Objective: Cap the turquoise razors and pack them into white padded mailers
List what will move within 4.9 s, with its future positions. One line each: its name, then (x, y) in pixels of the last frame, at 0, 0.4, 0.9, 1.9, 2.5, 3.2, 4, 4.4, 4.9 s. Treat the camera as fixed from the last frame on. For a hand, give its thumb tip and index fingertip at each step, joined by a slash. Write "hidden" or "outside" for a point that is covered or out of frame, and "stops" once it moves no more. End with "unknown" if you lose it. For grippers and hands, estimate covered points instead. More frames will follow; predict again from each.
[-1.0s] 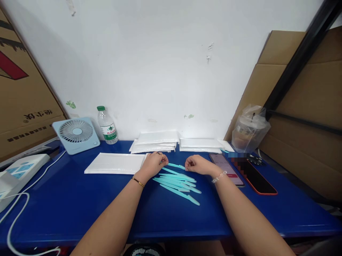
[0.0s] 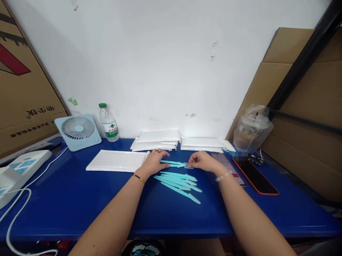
left hand: (169, 166)/(169, 159) (170, 166)/(169, 162) (172, 170)/(171, 172) (171, 166)/(171, 168) (176, 167)/(175, 163) (172, 168)/(174, 162) (173, 168)/(174, 161) (177, 169)/(179, 166) (172, 168)/(174, 164)
right hand: (189, 166)/(189, 166) (190, 165)/(190, 163) (189, 174)/(191, 172) (192, 167)/(191, 168) (190, 176)/(190, 176) (190, 179)/(191, 177) (193, 174)/(193, 171) (189, 173)/(190, 173) (188, 177)/(188, 174)

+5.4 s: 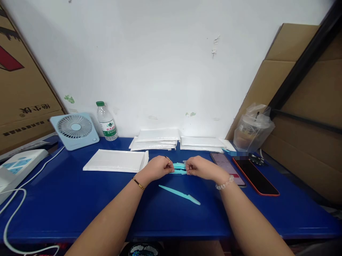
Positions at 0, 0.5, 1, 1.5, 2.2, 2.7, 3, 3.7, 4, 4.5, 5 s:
turquoise razor: (180, 194) (180, 194) (174, 198) (179, 163) (173, 157) (174, 157) (173, 157) (175, 158) (178, 150) (178, 153) (178, 153)
clear razor cap: (194, 201) (194, 201) (190, 180) (187, 162) (187, 152) (183, 151) (186, 151) (181, 157) (190, 150) hidden hidden
left hand: (173, 170)/(173, 173) (170, 169)/(171, 167) (173, 166)/(172, 165) (174, 162)/(171, 170) (169, 157)/(171, 159) (170, 157)/(171, 160) (169, 156)/(170, 160) (172, 158)/(174, 160) (166, 154)/(166, 149) (164, 161)/(164, 162) (165, 162)/(163, 164)
right hand: (190, 172)/(189, 174) (194, 166)/(194, 167) (194, 192)/(190, 191) (190, 161)/(188, 163) (190, 147)/(190, 152) (186, 151)/(185, 150) (189, 148)/(188, 151) (182, 154)/(182, 158) (192, 148)/(193, 153) (189, 161)/(188, 160) (187, 160)/(189, 161)

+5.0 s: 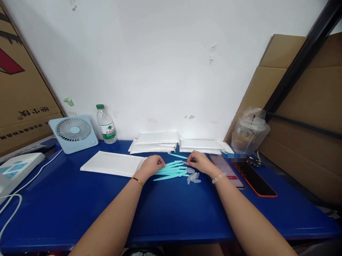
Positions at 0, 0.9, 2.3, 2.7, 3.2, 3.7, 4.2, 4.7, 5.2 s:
turquoise razor: (171, 164) (172, 159) (179, 162) (179, 162) (179, 162) (179, 162) hidden hidden hidden
turquoise razor: hidden (170, 167) (172, 161) (172, 158) (173, 160) (179, 158) hidden hidden hidden
turquoise razor: hidden hidden hidden hidden (171, 168) (172, 168) (173, 163) (174, 161) (178, 161)
clear razor cap: hidden hidden (191, 159) (190, 152) (182, 158) hidden hidden hidden hidden
clear razor cap: hidden hidden hidden hidden hidden (191, 172) (186, 162) (185, 162) hidden
left hand: (164, 165)/(163, 167) (163, 160)/(162, 162) (164, 162)/(163, 165) (166, 160)/(164, 162) (168, 161)/(167, 162) (165, 167)/(165, 169) (164, 164)/(164, 166) (167, 162)/(167, 160) (167, 168)/(165, 170)
right hand: (187, 163)/(188, 164) (187, 158)/(187, 159) (191, 163)/(191, 163) (190, 151)/(189, 154) (183, 156)/(184, 160) (190, 167)/(191, 167) (188, 163)/(190, 164) (186, 162)/(187, 164) (196, 181)/(194, 176)

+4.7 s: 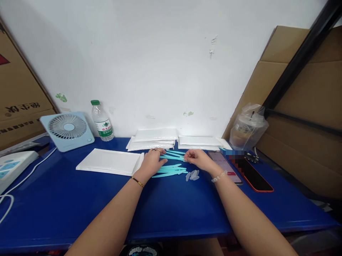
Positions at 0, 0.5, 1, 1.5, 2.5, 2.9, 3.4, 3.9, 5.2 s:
turquoise razor: (170, 167) (171, 166) (167, 153) (172, 156) hidden hidden hidden hidden hidden
turquoise razor: hidden hidden (171, 170) (171, 170) (172, 165) (174, 161) (174, 162) (173, 162) hidden
turquoise razor: hidden hidden hidden hidden (171, 169) (171, 169) (171, 169) (171, 169) (172, 161)
clear razor cap: hidden (193, 174) (188, 153) (182, 153) hidden hidden hidden hidden hidden
clear razor cap: hidden hidden (194, 173) (194, 173) (192, 172) (190, 159) (184, 161) (181, 162) hidden
clear razor cap: (188, 176) (188, 176) (188, 176) (188, 176) (188, 176) (188, 176) (188, 176) (188, 176) (185, 160)
left hand: (166, 160)/(165, 157) (165, 165)/(164, 168) (168, 156)/(168, 161) (171, 160)/(171, 167) (170, 166)/(166, 167) (169, 163)/(165, 164) (170, 163)/(167, 164) (171, 162)/(168, 163) (166, 163)/(164, 165)
right hand: (185, 160)/(185, 161) (195, 178)/(193, 173) (192, 153)/(190, 151) (187, 152)/(184, 151) (195, 174)/(193, 174) (193, 164)/(191, 163) (184, 160)/(182, 161) (182, 161)/(180, 161) (185, 160)/(185, 161)

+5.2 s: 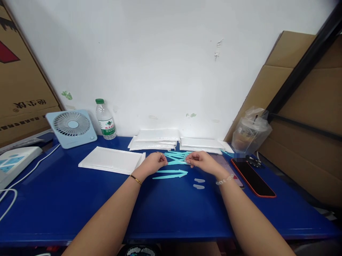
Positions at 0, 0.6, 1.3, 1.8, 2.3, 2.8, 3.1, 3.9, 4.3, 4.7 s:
turquoise razor: (172, 171) (172, 171) (172, 171) (177, 174) (180, 170) (181, 169) (181, 169) hidden hidden hidden
turquoise razor: (169, 176) (169, 176) (169, 176) (169, 176) (169, 176) (169, 176) (169, 176) (178, 176) (182, 176) hidden
clear razor cap: (199, 181) (199, 181) (199, 181) (195, 176) (192, 170) (190, 170) (188, 170) hidden hidden hidden
clear razor cap: (199, 186) (199, 186) (199, 186) (199, 186) (199, 186) (199, 186) (199, 186) (195, 185) (190, 178) hidden
left hand: (168, 163)/(166, 165) (169, 161)/(168, 155) (170, 168)/(173, 162) (172, 173)/(171, 173) (173, 171)/(171, 170) (173, 168)/(170, 169) (174, 169)/(172, 169) (172, 177)/(172, 179) (173, 175)/(171, 178) (177, 178)/(175, 163)
right hand: (187, 161)/(186, 163) (183, 163)/(183, 154) (183, 168)/(178, 161) (198, 181)/(199, 179) (191, 175)/(193, 174) (191, 174)/(191, 172) (189, 172)/(189, 171) (200, 190)/(198, 186) (192, 183)/(194, 182) (187, 180)/(182, 165)

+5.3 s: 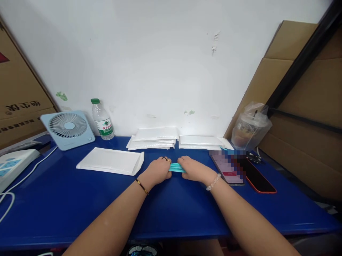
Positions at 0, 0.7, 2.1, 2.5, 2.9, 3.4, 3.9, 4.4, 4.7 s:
white padded mailer: (110, 161) (110, 161) (138, 163) (146, 168) (159, 159) (165, 161) (164, 189) (163, 183) (162, 182)
bundle of turquoise razors: (177, 168) (176, 166) (174, 161) (178, 162) (177, 142) hidden hidden hidden hidden
left hand: (169, 171)/(169, 168) (171, 169)/(171, 164) (153, 168)/(160, 153) (164, 176)/(173, 152) (171, 160)/(174, 132) (161, 168)/(166, 154) (159, 218)/(157, 227) (155, 208)/(154, 216) (155, 208)/(156, 205)
right hand: (185, 173)/(180, 168) (181, 156)/(176, 151) (188, 161)/(185, 160) (183, 158)/(177, 155) (185, 147)/(170, 137) (182, 163)/(182, 165) (182, 210)/(180, 206) (172, 216)/(171, 210) (173, 211)/(171, 209)

